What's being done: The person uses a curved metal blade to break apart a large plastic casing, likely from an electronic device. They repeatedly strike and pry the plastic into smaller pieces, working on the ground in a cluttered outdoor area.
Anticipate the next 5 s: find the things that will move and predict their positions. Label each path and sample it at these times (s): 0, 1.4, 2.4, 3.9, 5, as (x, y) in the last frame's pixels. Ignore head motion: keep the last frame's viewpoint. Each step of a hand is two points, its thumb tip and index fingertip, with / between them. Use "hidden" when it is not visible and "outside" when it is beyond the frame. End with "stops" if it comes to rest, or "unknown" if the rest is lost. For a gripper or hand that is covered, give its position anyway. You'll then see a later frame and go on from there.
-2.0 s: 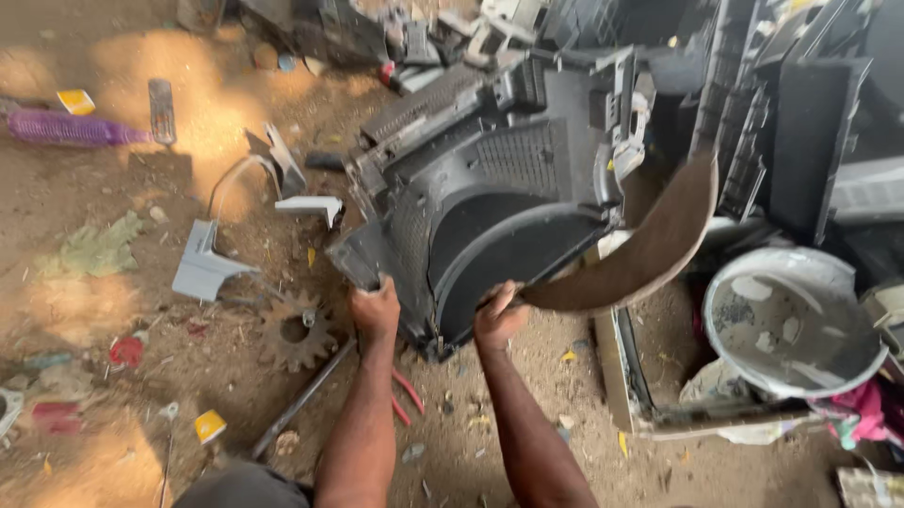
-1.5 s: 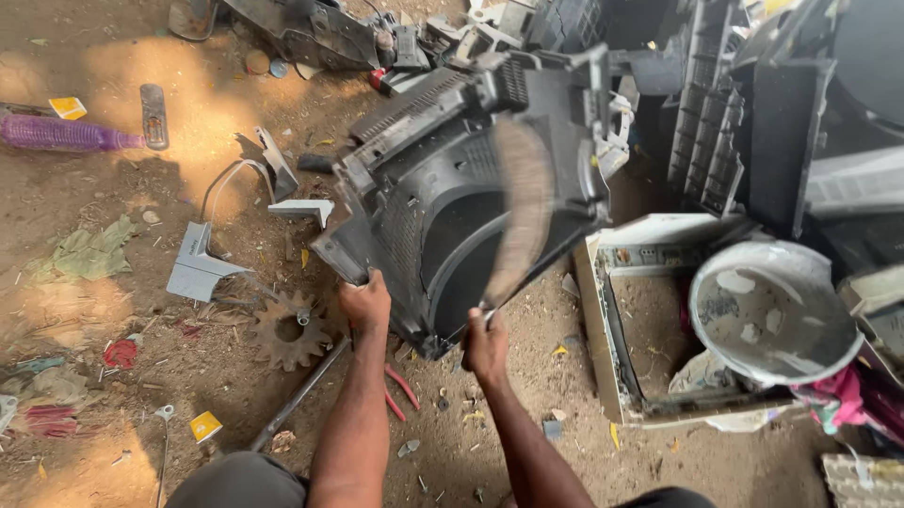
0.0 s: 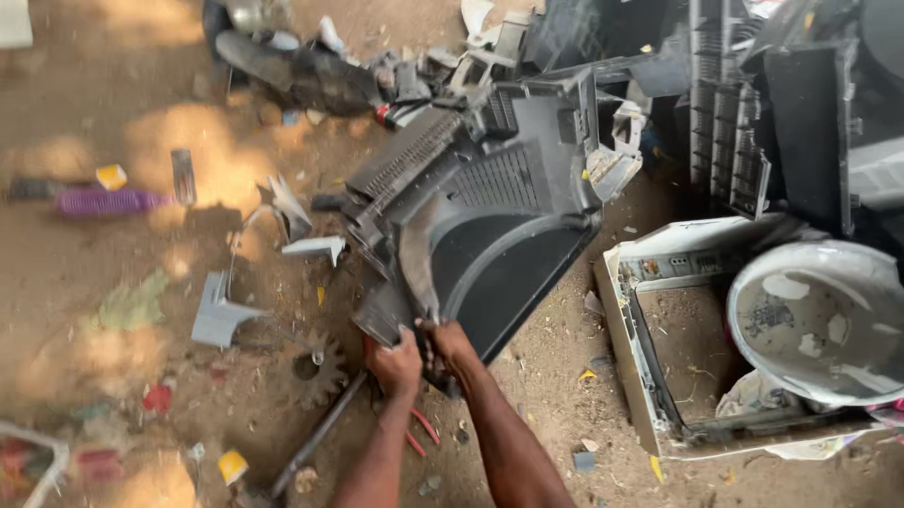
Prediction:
curved metal blade: (417, 265) (689, 316) (446, 281) (514, 362) (513, 374)
large black plastic casing: (480, 212) (448, 243) (458, 238) (487, 237) (486, 251)
left hand: (404, 323)/(395, 325) (330, 244)/(314, 247) (334, 238)/(315, 242) (399, 299)/(401, 320) (412, 294)/(406, 304)
right hand: (428, 319)/(431, 337) (502, 317)/(499, 317) (506, 308)/(518, 307) (523, 426)/(519, 435) (522, 422)/(531, 438)

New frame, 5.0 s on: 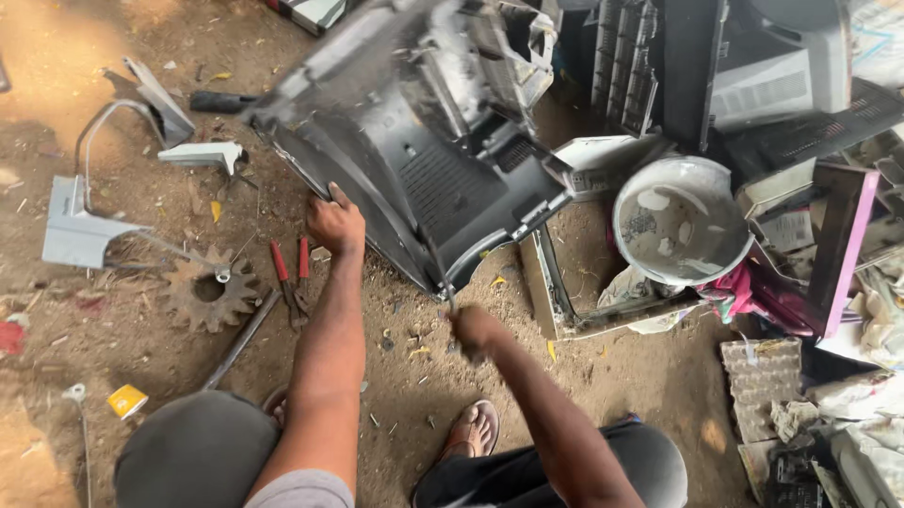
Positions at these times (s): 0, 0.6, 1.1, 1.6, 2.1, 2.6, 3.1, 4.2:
curved metal blade: (438, 271) (436, 306) (574, 236) (469, 308) (474, 304) (529, 255) (501, 300) (458, 244)
large black plastic casing: (417, 141) (384, 146) (401, 129) (393, 137) (399, 117) (398, 143) (408, 137) (404, 135)
left hand: (333, 184)/(325, 195) (308, 234)/(316, 251) (316, 202)/(320, 212) (311, 196)/(311, 211) (305, 187)/(308, 198) (316, 184)/(310, 196) (315, 193)/(313, 206) (306, 196)/(310, 220)
right hand: (445, 314)/(452, 328) (410, 343)/(405, 361) (506, 331)/(514, 330) (468, 360)/(466, 372) (455, 354)/(455, 359) (494, 330)/(490, 344) (491, 368)/(488, 383) (474, 307)/(475, 323)

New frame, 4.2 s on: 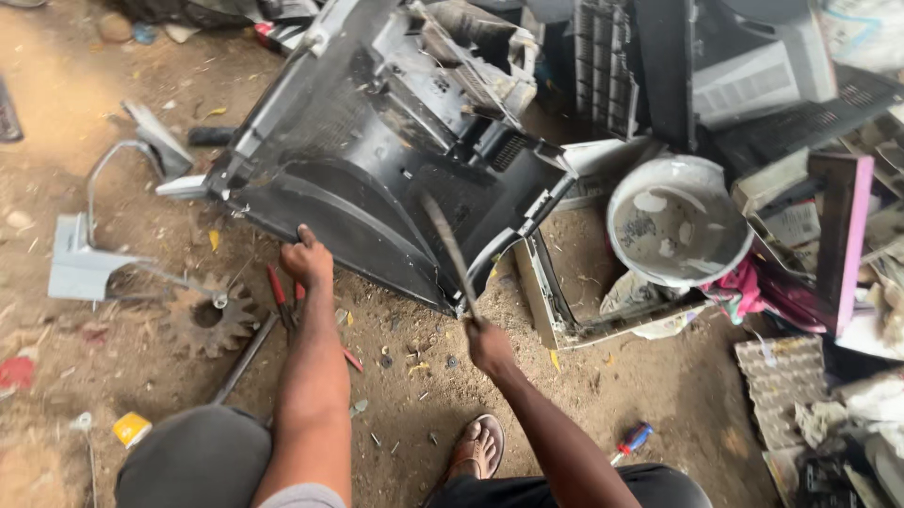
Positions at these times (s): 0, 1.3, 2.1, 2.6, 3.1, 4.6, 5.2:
curved metal blade: (452, 257) (492, 214) (398, 279) (390, 290) (477, 241) (445, 242) (433, 251)
large black plastic casing: (395, 155) (402, 160) (402, 201) (406, 196) (414, 226) (449, 254) (438, 240)
left hand: (303, 218)/(308, 241) (298, 199)/(297, 215) (286, 170)/(272, 177) (294, 185)/(271, 185) (297, 198)/(279, 201) (287, 190)/(255, 201) (304, 196)/(281, 206)
right hand: (470, 318)/(472, 335) (465, 275)/(460, 292) (400, 312)/(400, 328) (381, 323)/(379, 331) (465, 309)/(464, 310) (474, 292)/(490, 287) (443, 306)/(453, 305)

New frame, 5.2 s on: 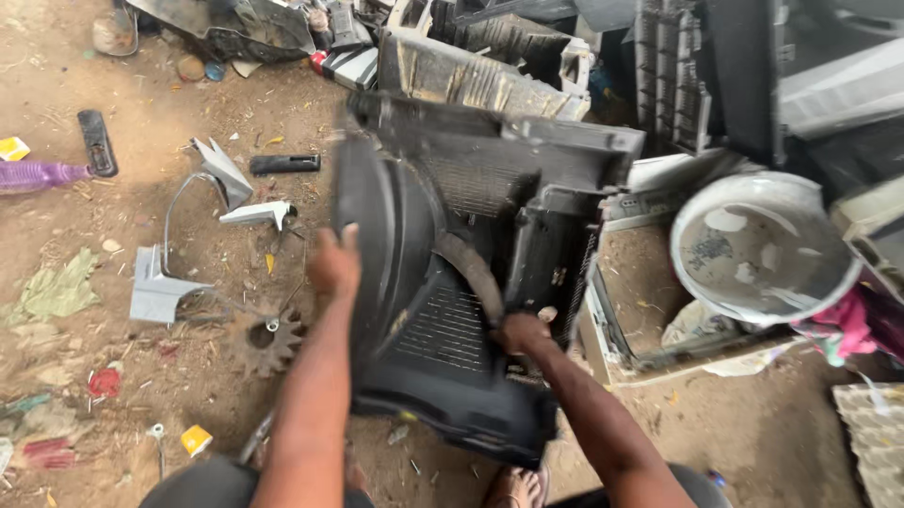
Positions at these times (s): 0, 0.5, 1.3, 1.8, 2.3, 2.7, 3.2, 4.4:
curved metal blade: (477, 279) (449, 276) (606, 273) (474, 312) (467, 294) (561, 259) (457, 334) (449, 364)
left hand: (349, 232)/(329, 243) (394, 268)/(380, 269) (376, 259)/(365, 265) (369, 254)/(355, 264) (369, 261)/(355, 271) (362, 261)/(350, 273) (351, 261)/(341, 275) (363, 264)/(352, 275)
right hand: (488, 335)/(500, 334) (450, 328)/(449, 320) (532, 325)/(520, 339) (454, 347)/(455, 368) (454, 322)/(455, 343) (496, 324)/(483, 343) (449, 376)/(449, 398) (449, 413)/(451, 429)

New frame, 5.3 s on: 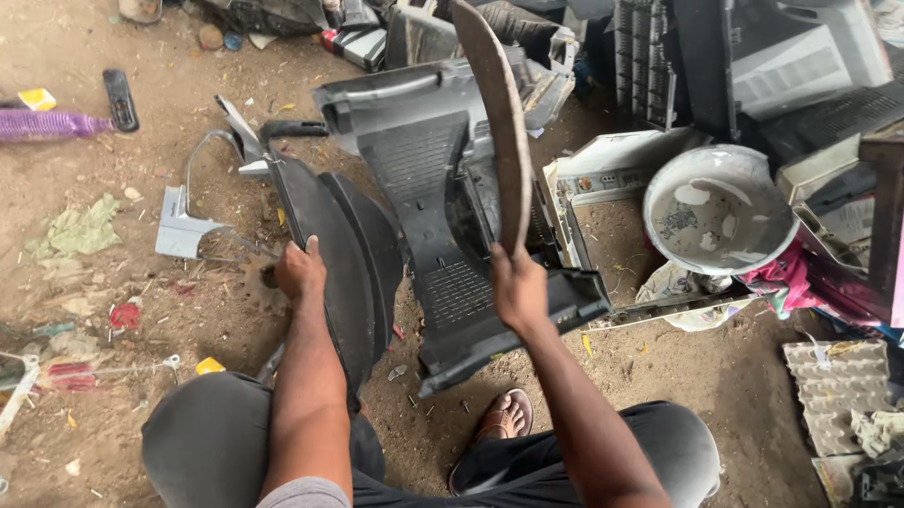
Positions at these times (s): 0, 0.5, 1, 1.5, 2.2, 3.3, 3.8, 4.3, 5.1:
curved metal blade: (508, 148) (470, 200) (523, 306) (500, 307) (607, 250) (583, 262) (524, 266) (520, 262) (497, 259)
large black plastic casing: (452, 226) (452, 226) (452, 226) (452, 226) (458, 218) (411, 213) (419, 194) (436, 162) (454, 165)
curved black plastic panel: (343, 261) (344, 267) (318, 154) outside hidden hidden hidden hidden hidden
left hand: (314, 236)/(299, 250) (309, 241)/(299, 259) (295, 143)/(290, 170) (758, 254)/(736, 244) (492, 303)/(498, 317) (293, 190)/(298, 208) (314, 228)/(314, 251) (319, 212)/(313, 231) (315, 148)/(295, 161)
right hand: (495, 254)/(490, 265) (467, 274)/(467, 285) (506, 341)/(505, 355) (486, 345)/(482, 352) (563, 310)/(562, 325) (554, 319)/(557, 334) (516, 328)/(522, 339) (515, 325)/(520, 333) (502, 306)/(497, 309)

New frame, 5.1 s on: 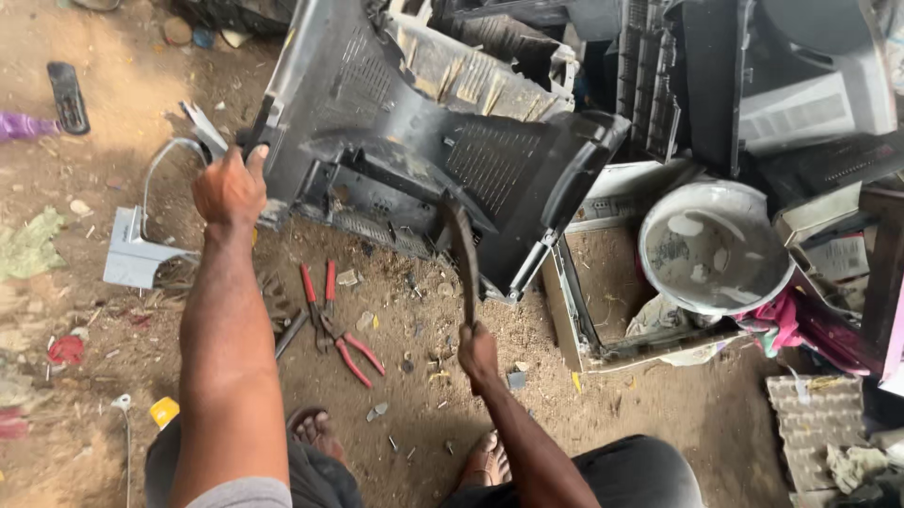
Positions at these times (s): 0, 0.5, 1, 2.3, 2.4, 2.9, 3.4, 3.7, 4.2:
curved metal blade: (466, 265) (456, 278) (647, 215) (489, 304) (485, 289) (841, 374) (588, 174) (795, 434) (490, 281)
large black plastic casing: (424, 162) (419, 158) (430, 169) (434, 175) (439, 173) (417, 172) (428, 168) (430, 171) (443, 175)
left hand: (264, 138)/(241, 150) (272, 140)/(257, 158) (289, 150)/(267, 161) (313, 164)/(294, 176) (314, 162)/(296, 174) (292, 168)/(280, 192) (301, 170)/(281, 186) (300, 164)/(286, 184) (316, 171)/(296, 183)
right hand: (469, 317)/(464, 319) (462, 320)/(466, 332) (557, 283)/(549, 269) (494, 350)/(496, 357) (508, 339)/(514, 346) (543, 250)/(535, 251) (517, 294)/(520, 304) (520, 300)/(518, 309) (502, 329)/(507, 336)

